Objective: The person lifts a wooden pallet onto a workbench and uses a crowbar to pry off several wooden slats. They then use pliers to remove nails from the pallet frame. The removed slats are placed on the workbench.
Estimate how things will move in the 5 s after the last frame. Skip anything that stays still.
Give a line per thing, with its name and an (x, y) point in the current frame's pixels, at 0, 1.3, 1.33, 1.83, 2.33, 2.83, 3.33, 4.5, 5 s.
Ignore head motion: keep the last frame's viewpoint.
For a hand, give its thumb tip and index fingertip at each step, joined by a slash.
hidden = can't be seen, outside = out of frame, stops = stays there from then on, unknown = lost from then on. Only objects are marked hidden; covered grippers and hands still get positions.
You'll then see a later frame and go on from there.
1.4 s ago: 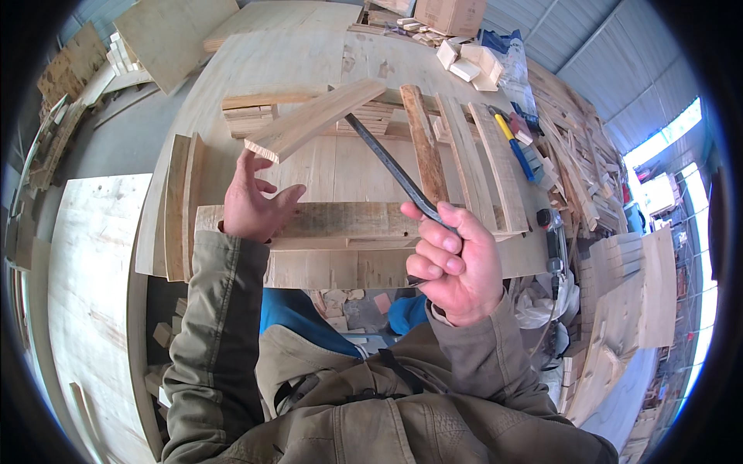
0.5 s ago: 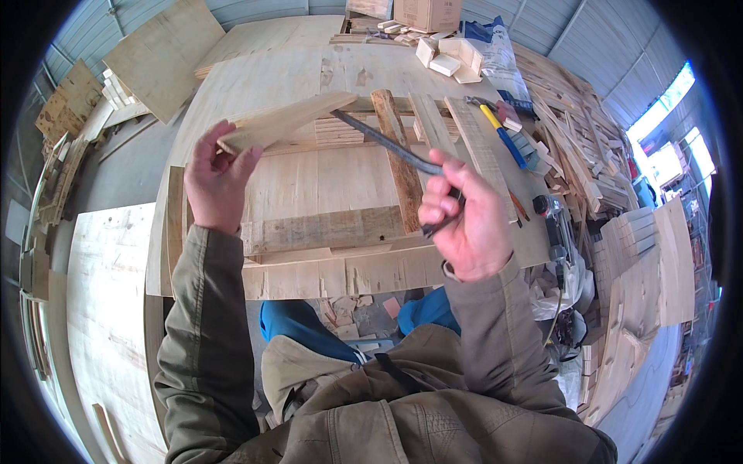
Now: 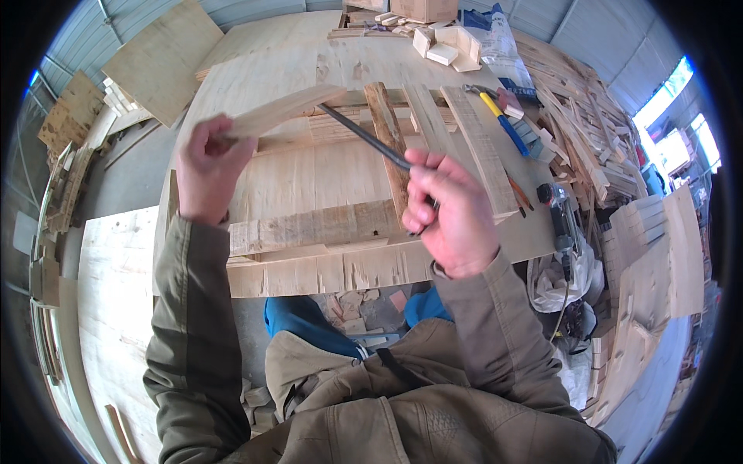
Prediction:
black steel crowbar: (381, 147) (352, 179) (354, 179) (363, 159) (416, 179) (426, 195) (397, 217) (386, 162) (420, 162)
pale wooden slat: (279, 111) (161, 240) (162, 239) (177, 233) stops
left hand: (251, 140)/(232, 123) (183, 287)/(158, 277) (185, 287)/(160, 276) (186, 283)/(165, 272) (383, 326)/(362, 264) (364, 312)/(372, 280) (298, 279)/(295, 256) (269, 160)/(285, 132) (340, 154)/(357, 134)
right hand: (420, 167)/(409, 155) (387, 239)/(376, 231) (387, 240)/(376, 231) (389, 255)/(377, 231) (382, 269)/(374, 267) (365, 278)/(366, 272) (362, 280)/(359, 279) (407, 287)/(406, 284) (408, 290)/(406, 288)

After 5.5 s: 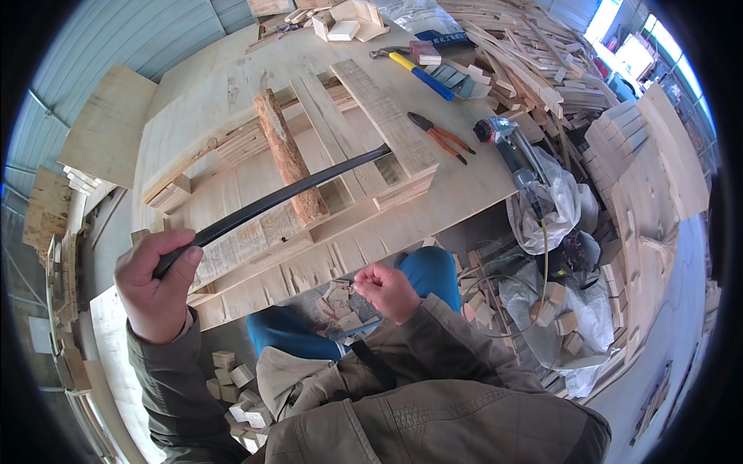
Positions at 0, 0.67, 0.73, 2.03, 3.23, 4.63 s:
black steel crowbar: (269, 202) (308, 220) (307, 220) (278, 164) (279, 144) (165, 291)
pale rough-sawn wooden slat: (385, 115) (391, 110) (390, 110) (383, 103) (382, 95) (333, 96)
left hand: (188, 256)/(182, 239) (252, 296)/(249, 294) (251, 294)/(247, 292) (223, 232)/(215, 233) (243, 195)/(236, 201) (186, 376)/(190, 376)
right hand: (356, 286)/(357, 282) (353, 281)/(357, 277) (357, 282)/(360, 278) (408, 144)/(430, 117) (403, 133)/(423, 107) (403, 153)/(382, 155)

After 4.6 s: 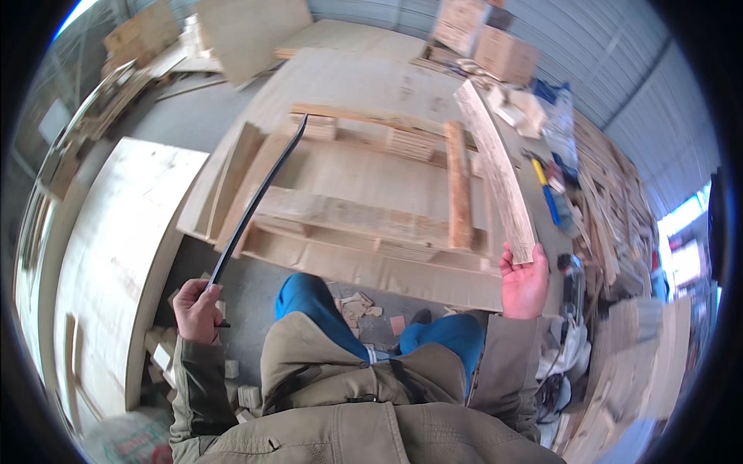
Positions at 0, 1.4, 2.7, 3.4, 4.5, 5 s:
black steel crowbar: (258, 197) (201, 207) (417, 201) (415, 210) (413, 214) (439, 141)
pale rough-sawn wooden slat: (500, 168) (266, 169) stops
smooth pale wooden slat: (496, 200) (496, 200) (496, 200) (496, 200) (496, 196) (483, 189)
left hand: (211, 285)/(213, 287) (179, 303)/(181, 302) (322, 194)/(320, 189) (334, 205)/(332, 199) (324, 217)/(320, 210) (389, 124)/(381, 118)
right hand: (540, 247)/(523, 238) (357, 283)/(353, 276) (457, 317)/(451, 308) (474, 312)/(482, 299) (481, 257)/(499, 238) (484, 242)/(495, 240)

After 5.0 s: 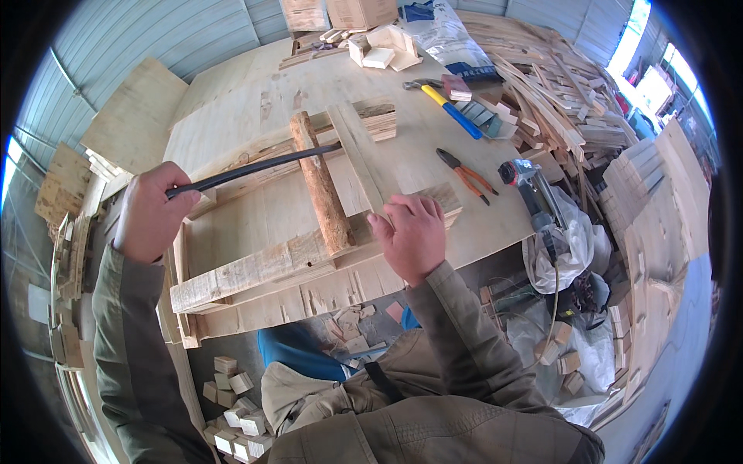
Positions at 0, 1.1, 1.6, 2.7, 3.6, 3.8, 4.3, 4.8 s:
black steel crowbar: (250, 168) (254, 163) (263, 173) (235, 175) (204, 239) (212, 256) (222, 269) (224, 272)
smooth pale wooden slat: (365, 158) (362, 153) (362, 144) (359, 147) (355, 134) (338, 146) (346, 154) (344, 167)
left hand: (191, 196)/(184, 195) (189, 198)/(187, 198) (207, 217)/(207, 218) (179, 213)/(173, 211) (161, 315)/(157, 314) (170, 325)/(166, 323) (184, 331)/(179, 328) (187, 333)/(183, 330)
right hand: (375, 221)/(388, 212) (378, 193)/(379, 176) (377, 190)/(378, 172) (372, 194)/(385, 180) (386, 171)/(386, 147) (375, 190)/(376, 169) (359, 194)/(376, 171) (357, 191)/(374, 180)

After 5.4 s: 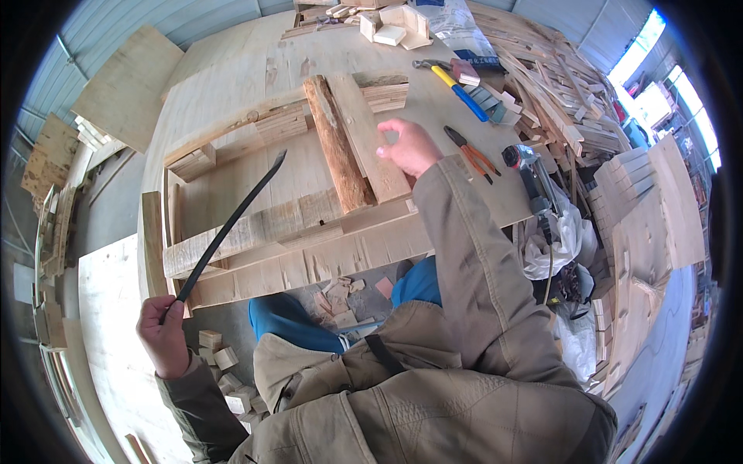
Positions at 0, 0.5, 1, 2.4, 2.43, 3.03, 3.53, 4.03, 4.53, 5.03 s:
black steel crowbar: (223, 232) (218, 231) (213, 216) (447, 111) (446, 112) (446, 134) (396, 121) (434, 120) (441, 152) (436, 163)
left hand: (176, 304)/(172, 301) (172, 306)/(168, 303) (166, 308)/(160, 304) (306, 298)/(298, 286) (308, 301)/(300, 290) (313, 314)/(308, 308) (312, 315)/(308, 310) (312, 315)/(309, 309) (323, 314)/(321, 308) (351, 232)/(343, 184)
right hand: (378, 150)/(381, 128) (384, 151)/(381, 131) (390, 140)/(397, 120) (527, 148)/(538, 150) (536, 141)/(548, 144) (516, 115)/(535, 105) (439, 83)/(446, 63) (486, 99)/(495, 87) (502, 153)/(504, 152) (497, 169)/(499, 165)

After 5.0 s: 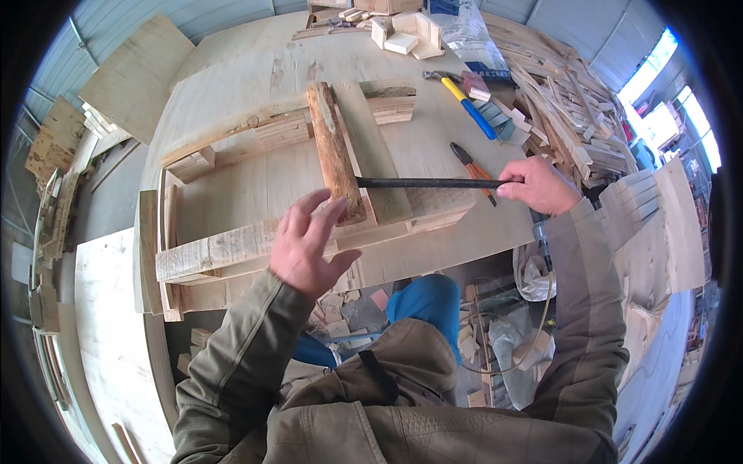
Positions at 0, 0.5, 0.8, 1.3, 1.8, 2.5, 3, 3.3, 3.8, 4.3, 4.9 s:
black steel crowbar: (439, 182) (435, 166) (421, 128) (404, 91) (408, 113) (410, 133) (414, 143) (394, 196) (406, 202) (495, 185) (472, 152)
brown bark-covered slat: (336, 152) (338, 152) (342, 153) (343, 155) (340, 156) (333, 148) (329, 131) (313, 177) (253, 204) (219, 247) (206, 279)
left hand: (346, 251)/(339, 203) (329, 217)/(341, 183) (336, 222)/(342, 183) (337, 225)/(342, 185) (345, 232)/(343, 193) (345, 231)/(354, 193) (329, 251)/(339, 216) (323, 297)/(298, 241) (259, 292)/(264, 270) (232, 325)/(232, 294) (216, 339)/(210, 312)
right hand: (502, 193)/(504, 189) (497, 181)/(503, 180) (467, 135)/(483, 132) (440, 86)/(458, 77) (452, 120)/(464, 116) (444, 148)/(454, 148) (463, 181)/(471, 179) (444, 232)/(453, 228) (457, 267)/(461, 265) (501, 252)/(501, 248) (501, 198)/(499, 186)

